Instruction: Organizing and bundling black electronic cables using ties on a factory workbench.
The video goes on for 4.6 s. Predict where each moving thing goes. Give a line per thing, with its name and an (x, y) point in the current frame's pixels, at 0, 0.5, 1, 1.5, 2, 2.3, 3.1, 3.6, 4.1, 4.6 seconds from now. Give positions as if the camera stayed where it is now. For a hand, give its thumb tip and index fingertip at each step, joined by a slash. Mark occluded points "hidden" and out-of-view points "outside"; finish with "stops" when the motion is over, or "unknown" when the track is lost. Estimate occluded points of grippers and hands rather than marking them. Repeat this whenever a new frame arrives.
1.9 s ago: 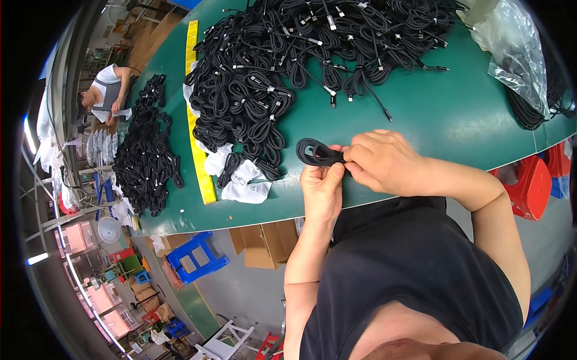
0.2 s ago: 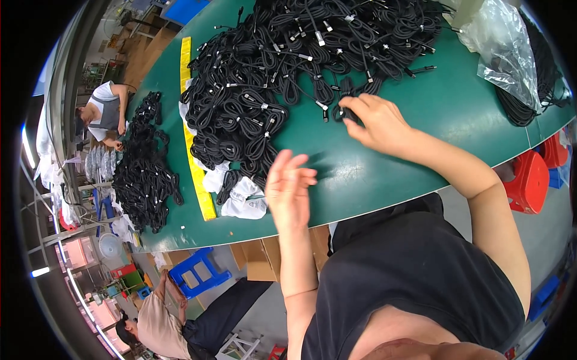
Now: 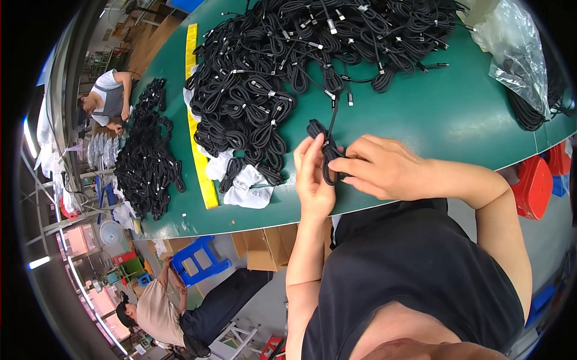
coiled black cable: (325, 150) (323, 163) (333, 154) (329, 172) (322, 163) (318, 163) (331, 162) (318, 173) hidden hidden
coiled black cable: (331, 76) (331, 76) (331, 76) (331, 76) (331, 76) (331, 76) (331, 76) (331, 76) (330, 73) (331, 102)
left hand: (338, 164)/(312, 134) (321, 170)/(317, 149) (343, 167)/(342, 148) (300, 162)/(337, 165) (332, 171)/(328, 147) (325, 168)/(320, 147) (311, 180)/(297, 142) (282, 159)/(301, 172) (293, 166)/(303, 148) (341, 164)/(345, 155)
right hand: (353, 179)/(341, 163) (368, 173)/(364, 164) (355, 173)/(359, 167) (365, 163)/(358, 153) (355, 169)/(351, 162) (361, 164)/(357, 154) (357, 168)/(340, 148) (342, 161)/(336, 160) (337, 78)/(338, 59) (344, 94)/(329, 87)

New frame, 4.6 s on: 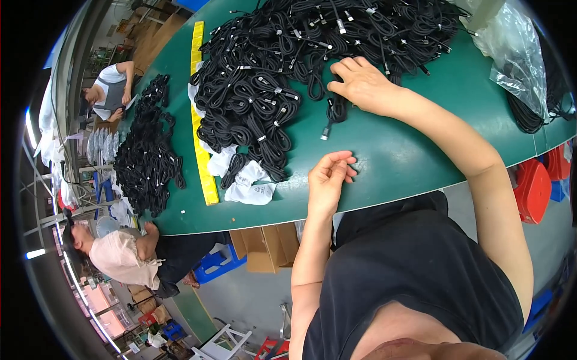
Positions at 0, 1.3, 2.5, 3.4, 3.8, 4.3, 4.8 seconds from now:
coiled black cable: (336, 101) (323, 156) (347, 184) hidden hidden hidden hidden
coiled black cable: hidden (339, 104) (339, 104) (339, 106) (332, 144) (333, 147) (345, 170)
left hand: (345, 162)/(349, 153) (328, 162)/(323, 146) (358, 190)/(346, 173) (272, 161)/(298, 149) (323, 147)/(329, 138) (335, 155)/(329, 133) (329, 164)/(344, 143)
right hand: (349, 93)/(335, 86) (359, 165)/(357, 157) (377, 182)/(370, 174) (362, 123)/(364, 117) (359, 158)/(359, 149) (352, 162)/(357, 154) (361, 164)/(352, 141)

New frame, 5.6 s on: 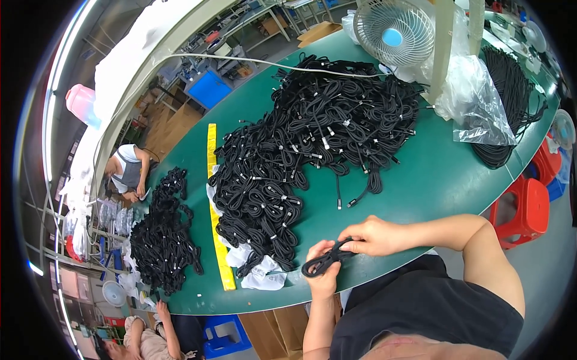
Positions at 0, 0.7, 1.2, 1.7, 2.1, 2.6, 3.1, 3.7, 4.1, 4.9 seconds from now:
coiled black cable: (328, 258) (328, 255) (324, 255) (338, 236) (349, 245) (347, 253) hidden hidden hidden hidden
coiled black cable: (337, 166) (337, 166) (337, 166) (337, 166) (337, 166) (337, 166) (334, 176) (338, 227) (335, 237) (329, 237)
left hand: (339, 261)/(323, 242) (334, 262)/(324, 245) (329, 262)/(319, 245) (323, 249)/(302, 230) (327, 243)/(342, 235) (330, 250)/(352, 249) (297, 243)/(307, 228) (327, 225)/(346, 226) (329, 250)/(326, 227) (327, 243)/(326, 232)
right hand: (345, 251)/(340, 241) (346, 256)/(350, 248) (348, 254)/(352, 249) (357, 240)/(348, 228) (352, 227)/(352, 227) (342, 239)/(344, 236) (354, 195)/(351, 187) (363, 239)/(357, 228) (353, 241)/(349, 228) (345, 248)/(352, 240)

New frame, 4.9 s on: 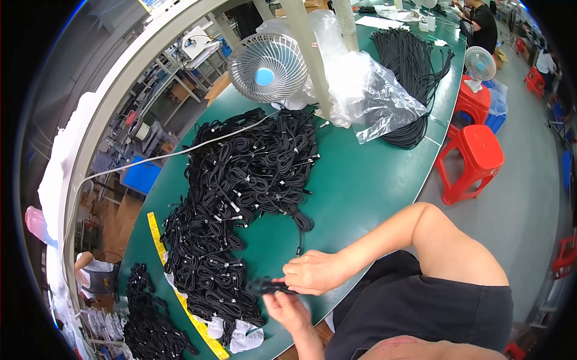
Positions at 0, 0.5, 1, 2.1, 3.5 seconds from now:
coiled black cable: (272, 288) (269, 291) (296, 293) (279, 302) (301, 293)
left hand: (276, 293)/(271, 283) (277, 297)/(269, 284) (293, 303)/(289, 290) (302, 300)/(290, 289) (336, 297)/(335, 289)
right hand: (293, 291)/(296, 282) (294, 296)/(291, 285) (304, 299)/(300, 280) (305, 293)/(300, 290) (281, 296)/(268, 296)

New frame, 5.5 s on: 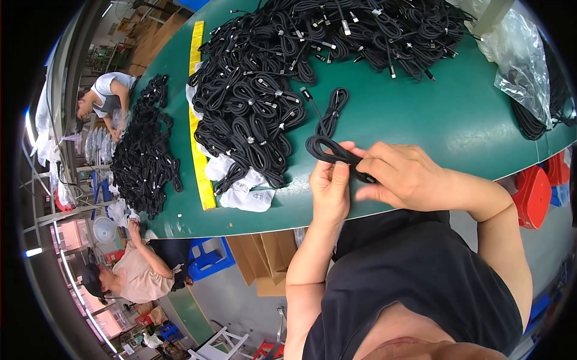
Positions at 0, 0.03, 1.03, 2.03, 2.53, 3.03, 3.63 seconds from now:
coiled black cable: (340, 157) (340, 157) (358, 182) (327, 173) (339, 172) (349, 156) (344, 155)
left hand: (343, 163)/(345, 143) (339, 162)/(343, 143) (341, 171)/(344, 178) (324, 181)/(327, 162) (338, 183)/(340, 156) (324, 170)/(333, 153) (323, 155)/(325, 143)
right hand: (367, 189)/(371, 169) (368, 193)/(370, 169) (371, 197)/(356, 180) (377, 177)/(377, 170) (366, 183)/(361, 159) (362, 151)/(353, 142) (347, 132)/(342, 140)

